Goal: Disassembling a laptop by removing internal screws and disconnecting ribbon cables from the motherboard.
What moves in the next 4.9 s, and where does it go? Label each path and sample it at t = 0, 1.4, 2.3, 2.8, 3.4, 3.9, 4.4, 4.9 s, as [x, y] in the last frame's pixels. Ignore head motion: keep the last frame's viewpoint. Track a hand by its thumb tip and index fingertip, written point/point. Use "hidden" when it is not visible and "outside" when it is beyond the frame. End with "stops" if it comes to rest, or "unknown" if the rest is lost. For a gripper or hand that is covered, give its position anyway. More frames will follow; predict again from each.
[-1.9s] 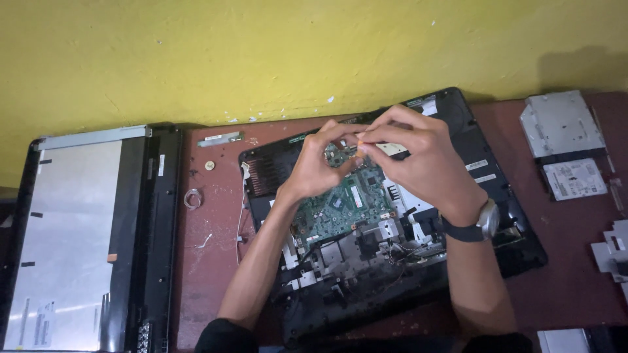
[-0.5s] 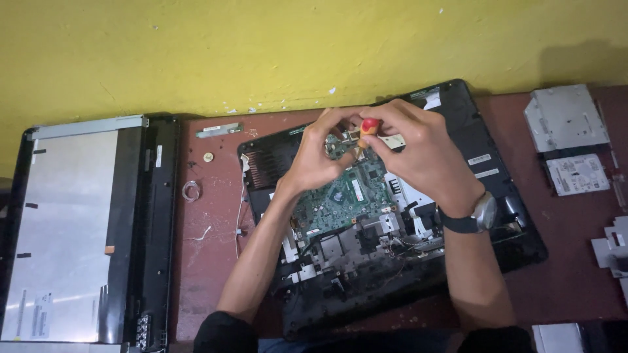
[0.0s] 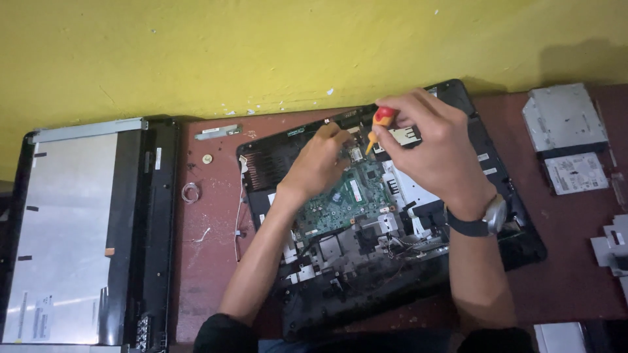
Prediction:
orange screwdriver with red cap: [378, 127] [367, 133] [368, 129] [370, 128] [436, 95] [441, 103] [440, 104] [423, 107]
small square wireless card: [355, 154] hidden hidden hidden [353, 152] [353, 153] [260, 153] [204, 179]
left hand: [345, 164]/[351, 145] [350, 157]/[354, 151] [349, 160]/[351, 159] [353, 165]/[352, 154] [350, 163]/[345, 160] [328, 157]/[342, 169] [257, 163]/[254, 150] [198, 188]/[192, 188]
right hand: [377, 125]/[376, 108] [368, 132]/[366, 115] [370, 128]/[367, 107] [376, 125]/[373, 103] [424, 91]/[412, 68] [423, 96]/[416, 74] [422, 96]/[412, 77] [408, 100]/[395, 83]

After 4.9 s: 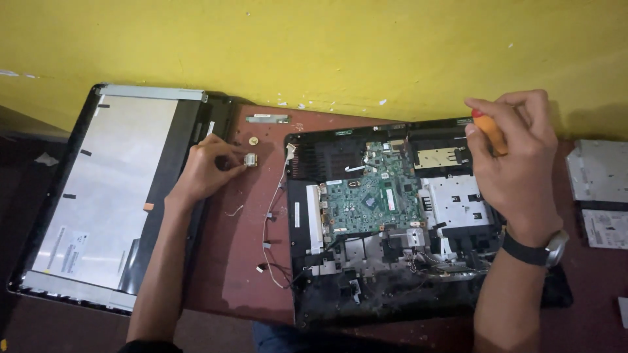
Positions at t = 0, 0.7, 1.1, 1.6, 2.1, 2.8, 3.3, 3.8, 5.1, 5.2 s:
orange screwdriver with red cap: [490, 131] [490, 132] [492, 130] [492, 128] [491, 128] [531, 153] [528, 155] [485, 160] [451, 209] [450, 210]
small square wireless card: [250, 160] [252, 158] [255, 156] [253, 155] [252, 156] [278, 132] [269, 142] [259, 151] stops
left hand: [242, 167]/[238, 166] [245, 156]/[253, 147] [247, 155]/[251, 145] [250, 154]/[248, 147] [245, 157]/[252, 149] [254, 126]/[266, 136] [270, 125]/[269, 136] [351, 178]/[356, 147] [391, 214]/[396, 180] [389, 214]/[396, 181]
right hand: [475, 122]/[467, 103] [474, 124]/[470, 103] [479, 121]/[473, 101] [478, 121]/[474, 100] [478, 120]/[475, 99] [519, 142]/[522, 121] [514, 146]/[518, 124] [485, 160]/[519, 138] [406, 203]/[408, 200] [408, 203]/[410, 204]

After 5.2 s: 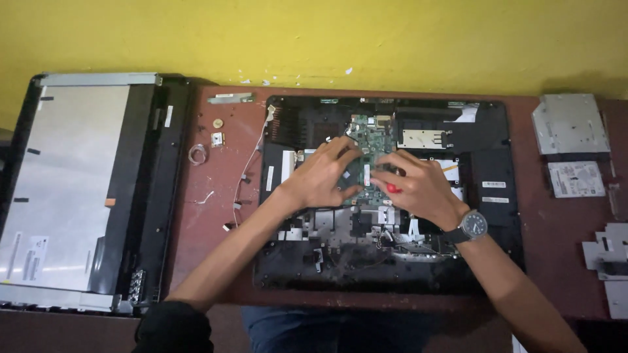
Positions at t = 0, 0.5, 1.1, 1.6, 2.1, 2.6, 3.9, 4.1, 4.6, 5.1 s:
orange screwdriver with red cap: [415, 180] [404, 191] [402, 191] [409, 183] [408, 181] [405, 179] [399, 182] stops
green RAM stick with white label: [367, 175] [367, 175] [367, 174] [368, 173] [366, 174] [365, 172] [227, 140] [220, 144] [199, 186] [195, 189]
left hand: [357, 192]/[360, 157] [357, 193]/[361, 156] [357, 195]/[358, 158] [358, 196]/[358, 157] [358, 195]/[359, 156] [358, 192]/[358, 154] [231, 158]/[212, 133] [226, 165]/[208, 134] [198, 210]/[190, 171] [197, 215]/[191, 184]
right hand: [374, 178]/[375, 179] [375, 195]/[375, 196] [377, 192]/[375, 191] [376, 183]/[377, 183] [376, 179]/[378, 177] [376, 175]/[376, 175] stops

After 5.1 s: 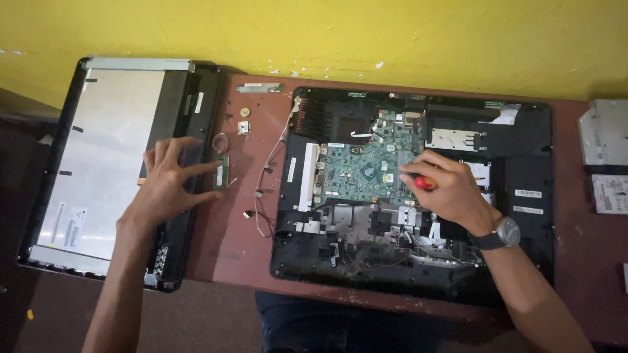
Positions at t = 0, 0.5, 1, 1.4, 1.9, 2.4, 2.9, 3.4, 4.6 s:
orange screwdriver with red cap: [428, 183] [428, 182] [427, 183] [427, 183] [427, 182] [499, 166] [557, 192] [495, 179] [455, 181]
black laptop chassis with green motherboard: [414, 192] [414, 192] [414, 192] [414, 192] [414, 192] [414, 192] [409, 189] [407, 182] [409, 179]
green RAM stick with white label: [221, 174] [221, 171] [221, 187] stops
left hand: [222, 199]/[218, 169] [216, 191]/[219, 177] [226, 185]/[223, 157] [236, 181]/[229, 143] [285, 169]/[285, 141] [386, 301]/[398, 260] [369, 279]/[373, 281] [370, 276]/[368, 272] [414, 191]/[422, 189]
right hand: [403, 176]/[400, 174] [404, 175]/[401, 174] [403, 176]/[401, 174] [404, 178]/[402, 175] [405, 176]/[402, 173] [460, 158]/[464, 142] [534, 188]/[546, 158] [490, 171]/[524, 155] [449, 176]/[478, 162]

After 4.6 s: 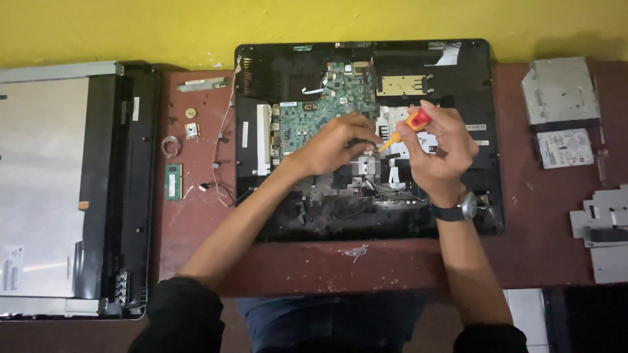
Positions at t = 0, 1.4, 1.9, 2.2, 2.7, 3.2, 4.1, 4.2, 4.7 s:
orange screwdriver with red cap: [405, 128] [396, 138] stops
left hand: [371, 150]/[378, 146] [360, 158]/[371, 154] stops
right hand: [400, 125]/[423, 105] [394, 139]/[409, 121] [397, 136]/[408, 119] [396, 134]/[412, 117] [394, 137]/[407, 121] [394, 137]/[409, 123] [393, 138]/[408, 122] [393, 138]/[406, 124] [388, 141]/[402, 125]

